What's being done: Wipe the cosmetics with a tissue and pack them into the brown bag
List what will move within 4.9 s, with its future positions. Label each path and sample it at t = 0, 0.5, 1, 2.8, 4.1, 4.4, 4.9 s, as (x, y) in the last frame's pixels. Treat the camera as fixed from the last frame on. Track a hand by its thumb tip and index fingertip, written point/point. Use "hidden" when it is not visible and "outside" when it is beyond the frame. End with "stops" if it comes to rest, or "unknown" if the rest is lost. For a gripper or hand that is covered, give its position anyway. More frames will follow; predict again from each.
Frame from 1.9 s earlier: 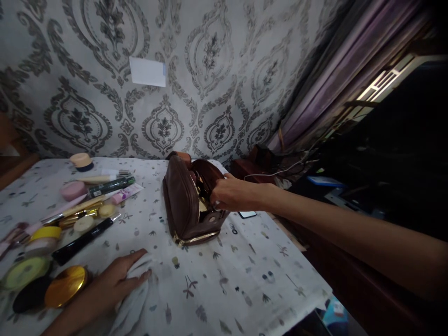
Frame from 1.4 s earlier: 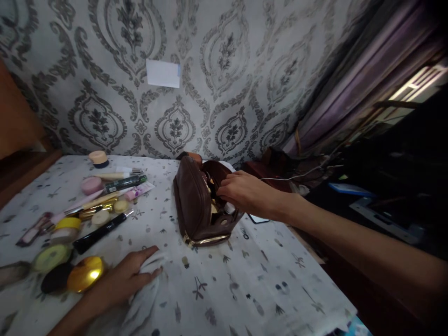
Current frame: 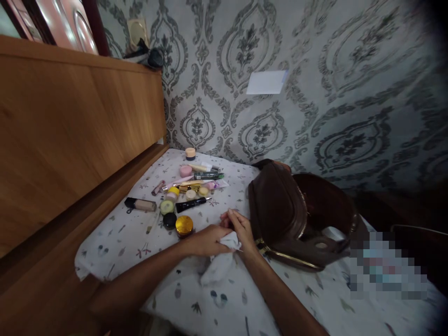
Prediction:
white tissue: (223, 257) (179, 187) (155, 191) hidden (212, 208) (202, 212) (210, 216)
small gold cosmetic tube with black end: hidden hidden hidden hidden (215, 224) (211, 221) (217, 212)
left hand: (233, 250)/(234, 248) (178, 181)/(182, 174) (158, 186)/(159, 183) unknown
right hand: (227, 209)/(223, 219) (227, 210)/(220, 220) (225, 210)/(219, 220) (230, 209)/(220, 221) (212, 226)/(212, 225) (211, 226)/(211, 217) (214, 222)/(213, 220)

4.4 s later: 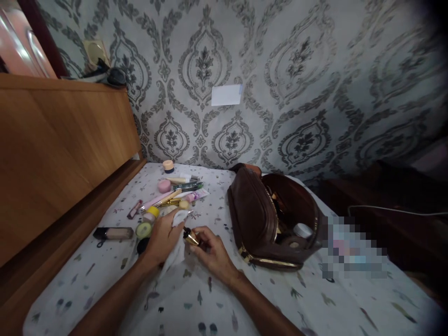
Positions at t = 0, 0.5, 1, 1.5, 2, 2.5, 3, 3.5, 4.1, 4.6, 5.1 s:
white tissue: (178, 233) (185, 236) (198, 239) (192, 234) (168, 210) (165, 210) (133, 202) (135, 203) (154, 197) (169, 226) (202, 242)
small gold cosmetic tube with black end: (192, 238) (196, 227) (215, 238) (208, 226) (192, 222) (177, 217) (162, 213) stops
pale pink tube with silver cap: (157, 200) (157, 200) (157, 200) (157, 200) (157, 200) (157, 200) (157, 200) (157, 200) (161, 196) (183, 201) (205, 225)
left hand: (185, 217)/(183, 226) (198, 229)/(196, 229) (203, 242)/(203, 238) (196, 231)/(195, 234) (166, 213)/(169, 205) (159, 214)/(161, 209) (136, 191)/(138, 195) (140, 204)/(141, 204) (156, 201)/(154, 198) (183, 209)/(181, 199) (207, 221)/(199, 197)
right hand: (189, 246)/(190, 236) (191, 242)/(192, 238) (193, 243)/(197, 215) (197, 236)/(198, 219) (200, 231)/(198, 222) (198, 232)/(196, 229) (198, 231)/(195, 228) (200, 230)/(195, 228) (200, 230)/(196, 228) (200, 225)/(194, 210) (211, 240)/(195, 222)

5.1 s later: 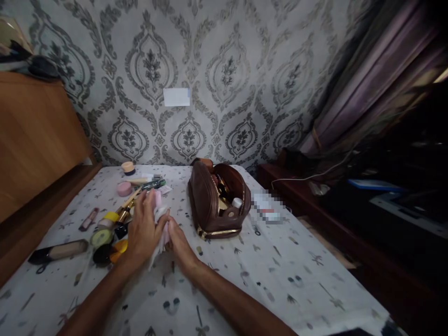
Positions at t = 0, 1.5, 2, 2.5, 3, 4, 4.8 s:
white tissue: (160, 229) (140, 211) (137, 210) (153, 224) (135, 218) (147, 221) (130, 218)
pale pink tube with silver cap: (160, 213) (159, 220) (158, 220) (152, 217) (151, 224) (147, 220) (140, 221)
left hand: (164, 210)/(155, 190) (141, 210)/(142, 200) (141, 208)/(134, 194) (157, 214)/(156, 207) (135, 203)/(135, 202) (154, 214)/(150, 206) (128, 202)/(140, 202)
right hand: (165, 224)/(154, 214) (162, 226)/(166, 218) (162, 227)/(164, 217) (159, 230)/(161, 221) (154, 240)/(154, 226) (151, 238)/(159, 228) (151, 236)/(149, 241)

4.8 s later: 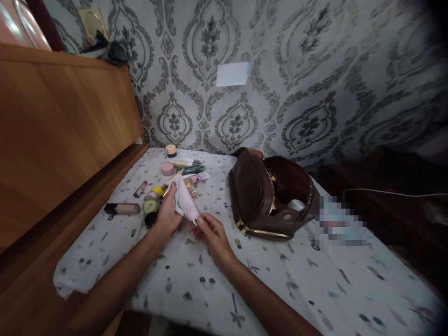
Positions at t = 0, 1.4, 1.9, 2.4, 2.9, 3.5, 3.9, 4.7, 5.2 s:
white tissue: (176, 196) (176, 202) (176, 200) (200, 208) (175, 201) (200, 218) (182, 204) (197, 210) (194, 216)
pale pink tube with silver cap: (187, 201) (188, 205) (188, 208) (193, 190) (184, 203) (197, 195) (189, 203) (203, 193) (213, 209)
left hand: (176, 181)/(186, 183) (173, 180)/(182, 186) (180, 182)/(180, 183) (211, 209)/(206, 200) (164, 177)/(184, 185) (209, 209)/(205, 195) (181, 183)/(189, 191) (209, 206)/(207, 194) (205, 201)/(206, 204)
right hand: (197, 217)/(192, 221) (201, 213)/(192, 228) (198, 217)/(197, 222) (206, 209)/(201, 213) (193, 221)/(192, 222) (204, 213)/(198, 217) (198, 219)/(190, 230) (203, 211)/(205, 220) (218, 203)/(213, 206)

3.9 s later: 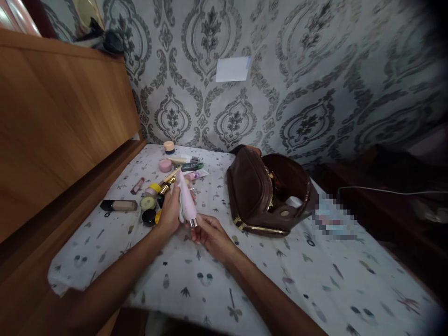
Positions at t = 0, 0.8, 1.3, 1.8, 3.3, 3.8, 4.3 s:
white tissue: (180, 201) (195, 206) (193, 212) (200, 220) (189, 240) (192, 240) (194, 239)
pale pink tube with silver cap: (188, 200) (202, 190) (212, 205) (213, 202) (208, 207) (241, 206) hidden
left hand: (179, 180)/(187, 188) (207, 203)/(205, 191) (204, 197)/(205, 201) (215, 217)/(211, 213) (204, 209)/(207, 198) (209, 221)/(219, 207) (213, 220)/(219, 218)
right hand: (196, 216)/(189, 227) (202, 208)/(203, 216) (216, 199)/(211, 203) (219, 195)/(212, 199) (212, 227)/(195, 218) (232, 212)/(228, 197) unknown

